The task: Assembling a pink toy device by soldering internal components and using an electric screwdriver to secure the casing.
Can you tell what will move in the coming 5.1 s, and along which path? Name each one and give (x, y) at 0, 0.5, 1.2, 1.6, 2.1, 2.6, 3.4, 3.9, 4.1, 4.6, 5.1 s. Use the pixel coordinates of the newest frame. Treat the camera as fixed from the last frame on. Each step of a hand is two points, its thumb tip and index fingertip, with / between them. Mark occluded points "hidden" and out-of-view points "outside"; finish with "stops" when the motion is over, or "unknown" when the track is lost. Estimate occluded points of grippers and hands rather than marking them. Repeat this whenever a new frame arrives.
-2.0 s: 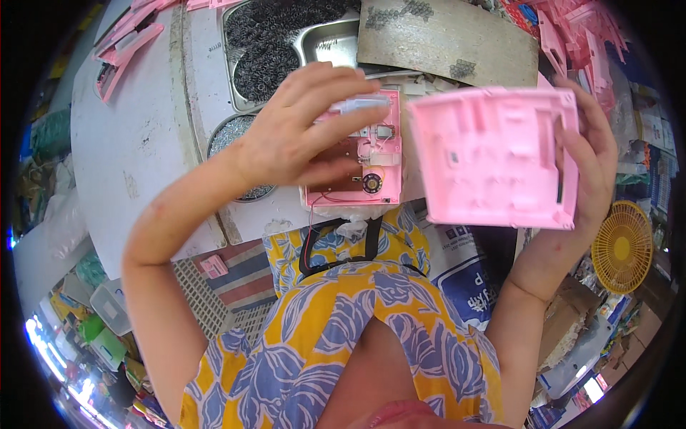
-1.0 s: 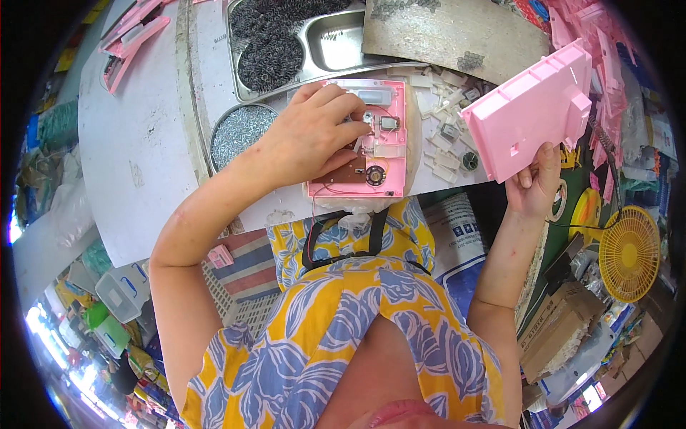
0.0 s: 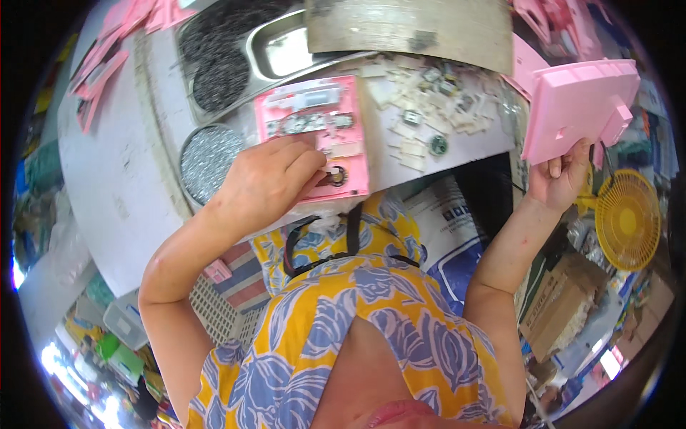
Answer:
pink plastic back cover: (581, 109) (583, 134) (559, 108) (553, 106) (559, 116) (548, 110) (490, 108) (338, 119) (332, 141) (315, 139) (313, 137)
left hand: (318, 177)/(320, 165) (307, 140)/(325, 123) (321, 141)/(324, 129) (316, 135)/(322, 123) (296, 141)/(314, 128) (326, 193)/(344, 126) (318, 197)/(345, 135) (298, 162)/(266, 94) (300, 180)/(274, 116) (288, 188)/(267, 152) (234, 174)/(225, 163)
right hand: (588, 143)/(577, 117) (586, 167)/(579, 142) (573, 145)/(562, 116) (568, 141)/(558, 112) (573, 150)/(562, 121) (562, 149)/(544, 116) (529, 136)/(505, 100) (375, 141)/(390, 99) (368, 159)/(399, 106) (348, 149)/(354, 101) (386, 86)/(385, 53)

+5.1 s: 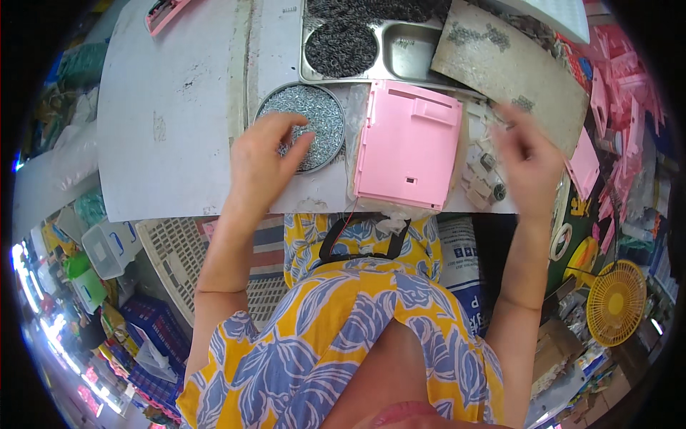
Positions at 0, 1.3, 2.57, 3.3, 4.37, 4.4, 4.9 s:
grey electric screwdriver: hidden (534, 199) (565, 271) (576, 252) (589, 202) (588, 201) (580, 138)
left hand: (316, 143)/(310, 129) (386, 180)/(382, 167) (418, 185)/(412, 177) (427, 198)/(429, 192) (436, 178)/(437, 169) (438, 177)/(440, 168) (352, 124)/(343, 112)
right hand: (491, 130)/(499, 103) (479, 226)/(474, 176) (507, 276)/(517, 244) (545, 279)/(540, 240) (549, 214)/(546, 182) (569, 232)/(562, 192) (553, 121)/(540, 100)

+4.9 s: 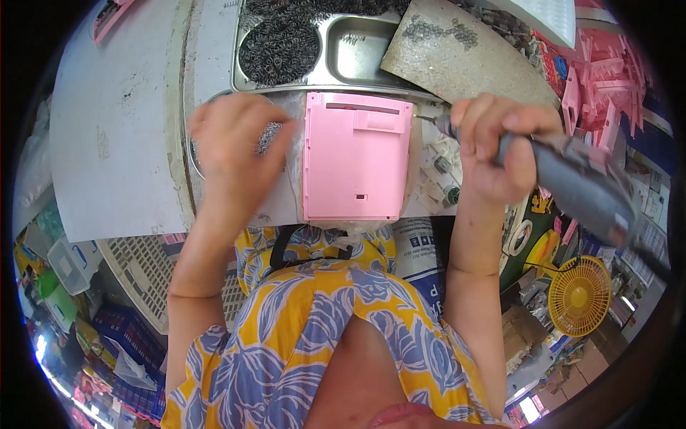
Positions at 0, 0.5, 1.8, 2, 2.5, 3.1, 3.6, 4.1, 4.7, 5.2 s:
grey electric screwdriver: (552, 172) (547, 134) (398, 190) (459, 73) (413, 53) (409, 179) (370, 206) (379, 148) (401, 197) (351, 323)
left hand: (291, 135)/(281, 123) (246, 123)/(228, 136) (310, 196)/(279, 190) (257, 147)/(226, 162) (302, 157)/(282, 152) (313, 162)/(300, 154) (317, 166)/(295, 163) (258, 138)/(252, 138) (252, 139)/(243, 138) (304, 199)/(303, 194)
right hand: (522, 150)/(510, 121) (497, 111)/(493, 89) (344, 252)/(349, 185) (367, 62)/(369, 42) (310, 63)/(321, 59) (376, 236)/(352, 150) (326, 280)/(328, 172) (279, 164)/(306, 128) (305, 228)/(312, 151) (328, 360)/(326, 279)

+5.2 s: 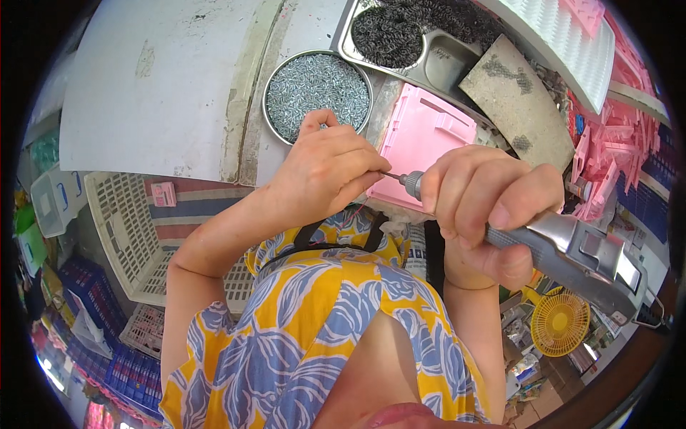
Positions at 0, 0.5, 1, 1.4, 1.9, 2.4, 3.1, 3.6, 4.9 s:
pink plastic back cover: (423, 145) (423, 145) (423, 145) (429, 160) (212, 199) (233, 231) stops
pink toy housing with circuit board: (421, 148) (421, 148) (421, 148) (425, 169) (197, 231) (222, 266) (222, 266) (222, 266) hidden
grey electric screwdriver: (541, 245) (536, 264) (469, 287) (583, 280) (590, 260) (602, 231) (598, 197) (609, 54) (609, 54)
pink toy housing with loose wires: hidden hidden hidden hidden hidden hidden hidden (273, 21) (433, 160)
left hand: (376, 177)/(381, 171) (373, 190)/(382, 181) (358, 188)/(388, 173) (466, 127)/(468, 121) (193, 162)/(191, 141) (203, 222)/(199, 224) unknown
right hand: (520, 280)/(508, 220) (501, 300)/(494, 238) (390, 266)/(410, 236) (583, 336)/(574, 286) (612, 314)/(612, 282) (590, 270)/(590, 194) (572, 207)/(589, 144) (548, 191)/(541, 140) (457, 184)/(456, 169)

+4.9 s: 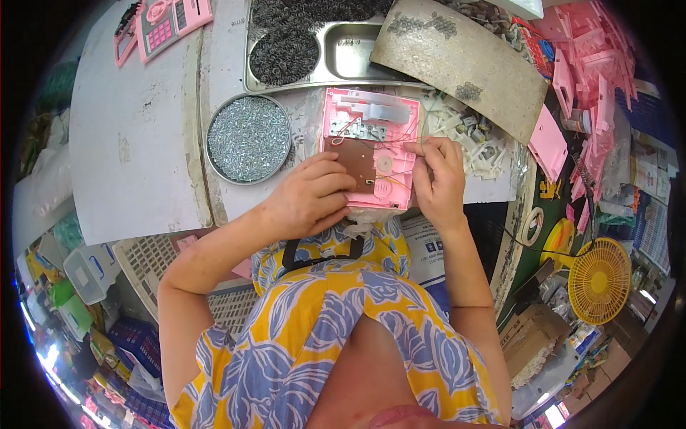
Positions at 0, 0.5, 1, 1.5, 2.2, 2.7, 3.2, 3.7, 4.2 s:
left hand: (343, 212)/(340, 203) (363, 193)/(368, 182) (381, 184)/(380, 176) (381, 183)/(386, 180) (346, 240)/(365, 227) (316, 228)/(307, 229) (327, 213)/(328, 197) (331, 216)/(331, 205) (330, 212)/(327, 201)
right hand: (419, 163)/(410, 149) (411, 203)/(417, 193) (417, 208)/(415, 198) (434, 209)/(430, 204) (379, 238)/(378, 206) (336, 212)/(336, 199) (415, 158)/(420, 144) outside unknown

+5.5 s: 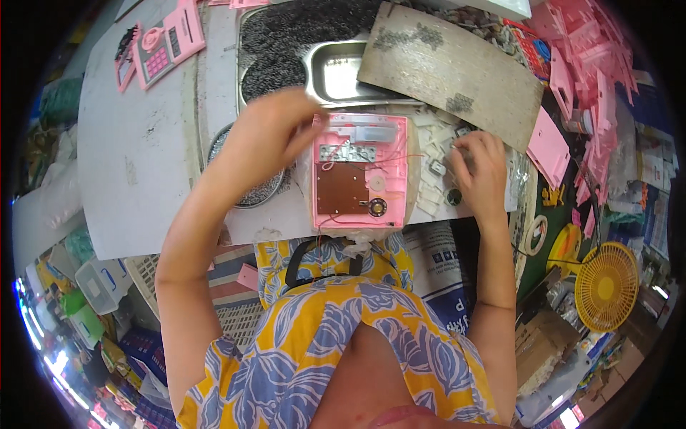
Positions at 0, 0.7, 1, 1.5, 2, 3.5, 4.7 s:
white plastic latch piece: hidden (438, 112) (374, 70) (387, 207) (382, 247) (388, 183) hidden
left hand: (320, 129)/(318, 118) (338, 92)/(338, 78) (313, 85)/(308, 88) (344, 201)/(343, 196) (362, 253)/(361, 252) (360, 229)/(378, 193) (424, 207)/(419, 212)
right hand: (458, 150)/(462, 144) (405, 113)/(416, 107) (343, 81)/(346, 69) (375, 215)/(373, 193) (371, 259)/(368, 231) (391, 191)/(386, 177) (422, 228)/(431, 217)

